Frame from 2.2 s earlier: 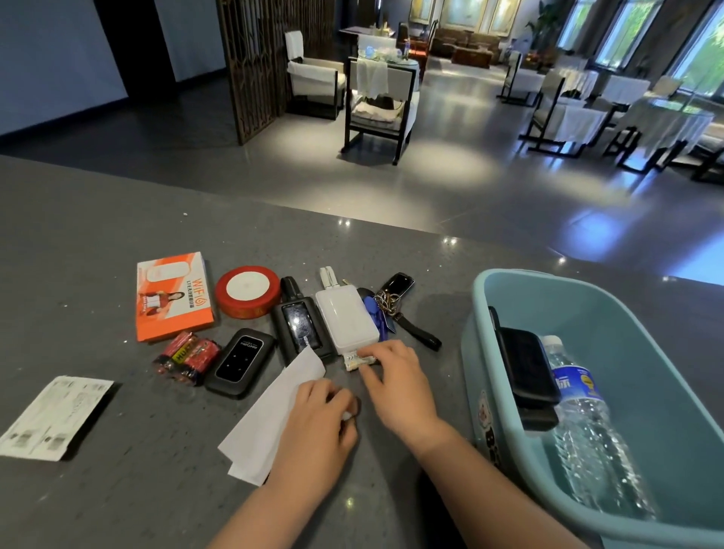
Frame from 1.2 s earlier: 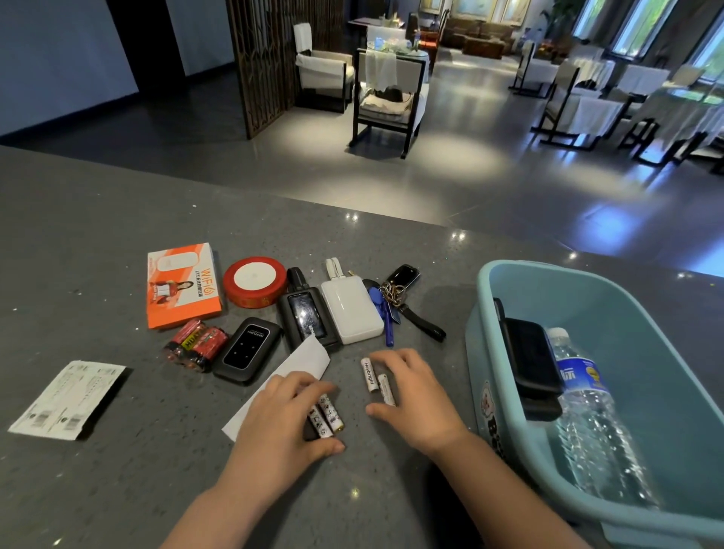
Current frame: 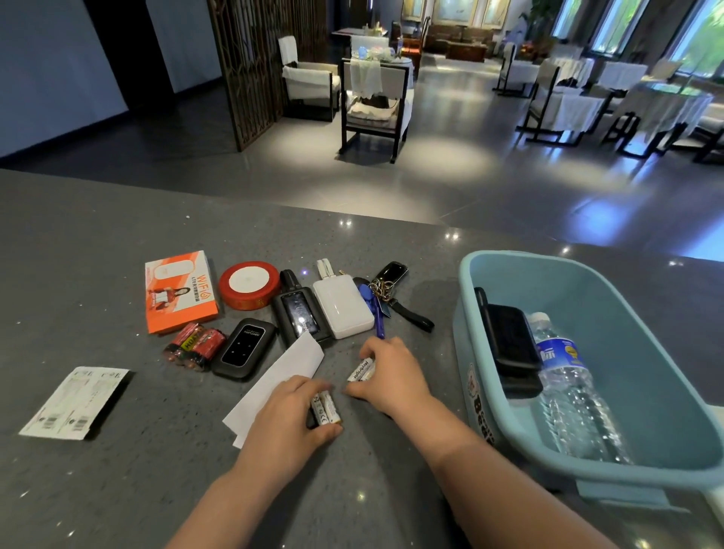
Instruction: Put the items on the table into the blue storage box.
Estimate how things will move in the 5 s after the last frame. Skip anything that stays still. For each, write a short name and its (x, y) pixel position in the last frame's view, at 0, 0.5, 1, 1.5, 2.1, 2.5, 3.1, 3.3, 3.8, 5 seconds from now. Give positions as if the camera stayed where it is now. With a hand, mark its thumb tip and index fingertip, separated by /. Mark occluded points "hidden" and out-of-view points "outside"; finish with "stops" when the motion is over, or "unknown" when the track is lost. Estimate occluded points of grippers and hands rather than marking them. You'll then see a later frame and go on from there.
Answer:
pair of small white batteries: (325, 409) (333, 395) (513, 336) (512, 306) (526, 311) (548, 322) (533, 300) (511, 302) (502, 311) hidden
pair of small white batteries: (362, 371) (382, 380) (599, 326) (522, 308) (558, 319) hidden hidden hidden hidden hidden
left hand: (343, 427)/(338, 382) (348, 418)/(337, 375) (532, 365)/(518, 315) (529, 327)/(519, 285) (549, 335)/(535, 290) (559, 351)/(566, 311) (535, 338)/(526, 301) (528, 339)/(527, 301) (524, 335)/(526, 301) (309, 315)/(296, 292)
right hand: (347, 384)/(360, 354) (363, 401)/(376, 358) (565, 349)/(573, 314) (513, 328)/(499, 298) (532, 295)/(523, 285) (535, 337)/(546, 325) (519, 309)/(533, 310) (505, 312)/(518, 315) (506, 319)/(507, 309) (335, 313)/(342, 289)

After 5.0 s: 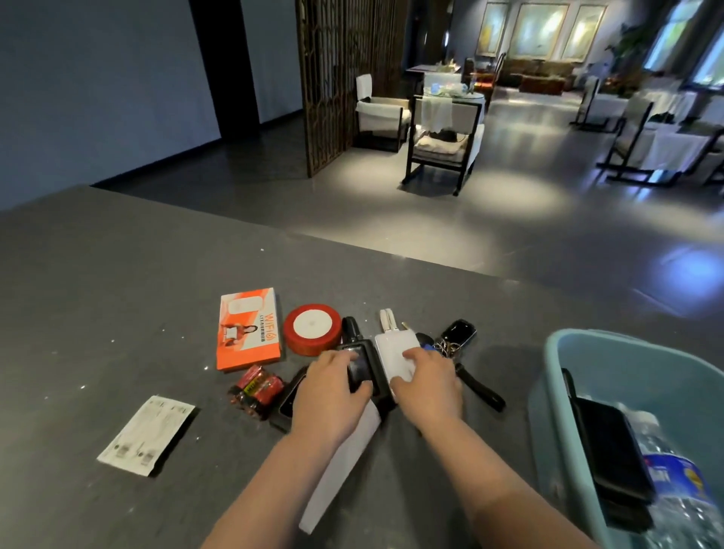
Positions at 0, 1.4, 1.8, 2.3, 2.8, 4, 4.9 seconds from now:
white power bank: (398, 355) (500, 356) outside outside outside outside outside
black power bank: (364, 371) (385, 362) (515, 394) (560, 434) (601, 457) (718, 506) outside
left hand: (371, 377)/(359, 348) (405, 374)/(384, 324) (547, 434)/(515, 327) (605, 487)/(569, 369) (650, 508)/(616, 384) outside (711, 510)/(699, 465)
right hand: (397, 376)/(405, 348) (460, 375)/(512, 313) (683, 478)/outside outside outside/(657, 546) outside outside

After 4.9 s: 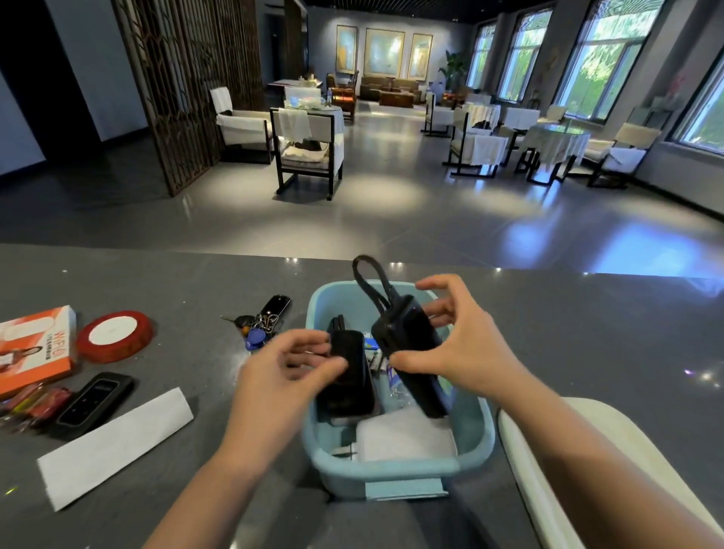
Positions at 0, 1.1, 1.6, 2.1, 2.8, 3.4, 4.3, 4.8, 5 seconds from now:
black power bank: (412, 351) (382, 439) (408, 431) stops
folded white paper: (114, 446) (114, 446) (114, 446) (114, 446) (109, 464) (196, 405) (402, 345) (385, 364) (382, 384)
black pocket WiFi device: (90, 404) (90, 404) (90, 404) (90, 404) (90, 404) (116, 401) (280, 336) (318, 317) (332, 312)
left hand: (345, 366)/(334, 339) (336, 370)/(337, 365) (318, 385)/(321, 374) (123, 498)/(118, 481) (67, 463)/(77, 437) (139, 402)/(108, 376) (314, 351)/(285, 315) (349, 333)/(319, 299) (367, 326)/(337, 297)
right hand: (392, 363)/(408, 296) (373, 448)/(353, 401) (366, 394)/(354, 375) (163, 474)/(144, 445) (122, 462)/(129, 422) (195, 405)/(197, 404) (408, 346)/(420, 351) (386, 337)/(397, 336) (375, 292)/(368, 312)

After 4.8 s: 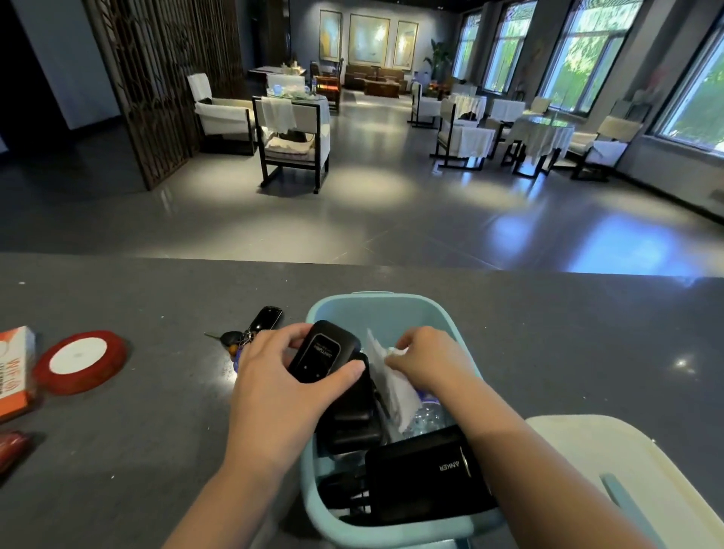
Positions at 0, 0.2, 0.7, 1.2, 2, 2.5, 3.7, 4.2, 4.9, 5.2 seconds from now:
folded white paper: (393, 391) (389, 416) stops
black pocket WiFi device: (322, 354) (339, 347) (409, 358) (385, 370) (383, 374) stops
pack of red batteries: (10, 452) (10, 452) (10, 452) (10, 452) (10, 452) (10, 452) (212, 334) (420, 356) (397, 348) (394, 348)
white blister card pack: outside outside outside outside outside outside (93, 384) (287, 359) (289, 359) (335, 363)
left hand: (361, 372)/(322, 328) (381, 362)/(343, 325) (346, 368)/(330, 345) (339, 382)/(333, 354) (234, 407)/(231, 388) (8, 492)/(8, 464) (110, 411)/(76, 357) (311, 386)/(280, 331) (315, 388)/(285, 331) (358, 399)/(337, 337)
right hand: (392, 359)/(403, 356) (386, 317)/(377, 339) (415, 336)/(422, 350) (376, 350)/(396, 353) (325, 355)/(313, 352) (105, 463)/(78, 459) (136, 373)/(196, 319) (400, 359)/(435, 361) (390, 317)/(409, 325) (343, 347)/(345, 338)

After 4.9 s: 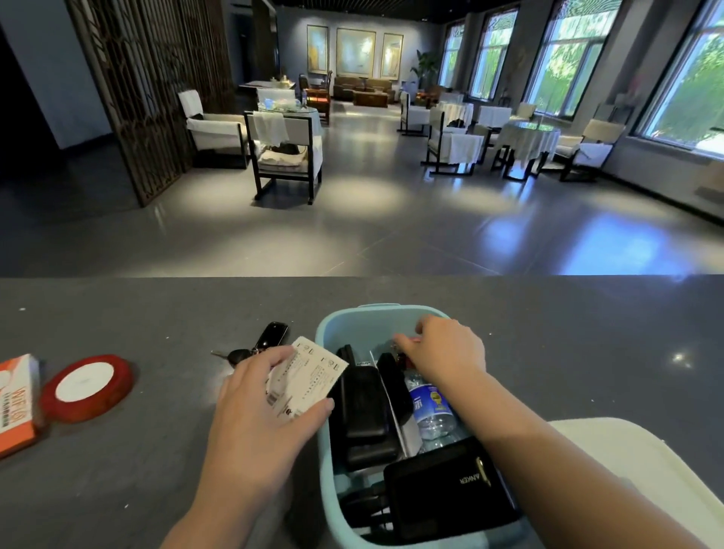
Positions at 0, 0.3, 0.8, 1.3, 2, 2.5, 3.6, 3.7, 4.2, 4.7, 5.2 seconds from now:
white blister card pack: (304, 378) (350, 381) (392, 332) (373, 335) (381, 346) stops
red ribbon roll: (86, 387) (86, 387) (86, 387) (86, 387) (86, 387) (97, 380) (192, 404) (227, 392) (419, 377) (431, 405) (444, 406)
bunch of keys with blue fobs: (260, 345) (260, 345) (260, 345) (260, 345) (260, 345) (255, 358) (266, 395) (309, 378) (493, 369) (481, 350) (422, 323)
left hand: (332, 407)/(300, 350) (376, 416)/(352, 355) (350, 428)/(327, 380) (345, 425)/(324, 380) (165, 441)/(141, 407) (126, 387)/(73, 347) (226, 443)/(172, 359) (262, 431)/(204, 345) (465, 416)/(415, 334) (438, 393)/(416, 357) (377, 381)/(365, 350)
right hand: (399, 330)/(418, 336) (357, 364)/(358, 354) (391, 325)/(390, 324) (383, 318)/(375, 318) (180, 417)/(181, 380) (236, 376)/(260, 341) (246, 351)/(258, 364) (303, 349)/(315, 359) (509, 332)/(521, 351) (496, 313)/(508, 328) (434, 305)/(442, 308)

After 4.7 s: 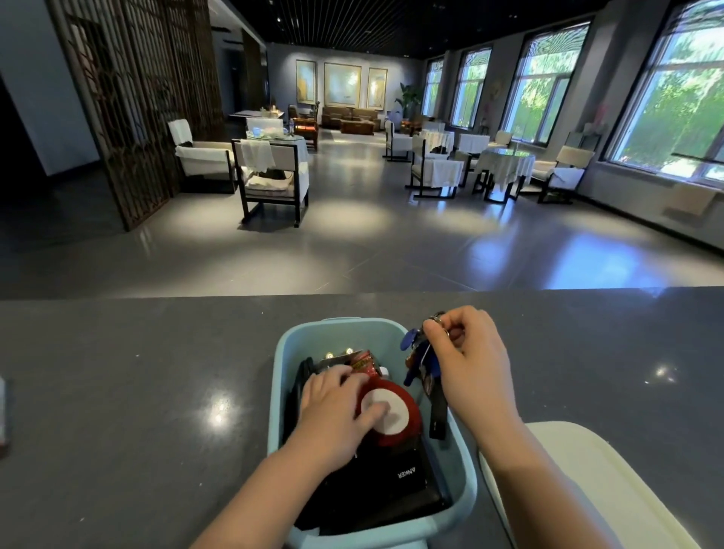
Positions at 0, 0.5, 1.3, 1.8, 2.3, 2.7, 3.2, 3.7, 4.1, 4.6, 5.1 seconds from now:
bunch of keys with blue fobs: (425, 357) (379, 334) (395, 376) stops
orange and white WiFi box: outside outside outside outside outside outside (312, 384) (321, 390) (316, 400) stops
blue storage box: (369, 434) (369, 434) (369, 434) (369, 434) (369, 434) (369, 434) (369, 434) (369, 434) (369, 434) (384, 435) (361, 424)
left hand: (385, 397)/(369, 365) (327, 387)/(318, 359) (149, 462)/(143, 431) outside outside outside (247, 442)/(240, 401) (277, 429)/(268, 393) (282, 427)/(277, 388) (308, 331)/(311, 324) (265, 344)/(274, 334)
right hand: (428, 319)/(438, 332) (383, 315)/(389, 318) (173, 435)/(163, 417) outside outside outside/(26, 396) (295, 440)/(336, 363) (282, 427)/(337, 371) (317, 415)/(342, 372) (244, 522)/(278, 526) (302, 529)/(327, 528)

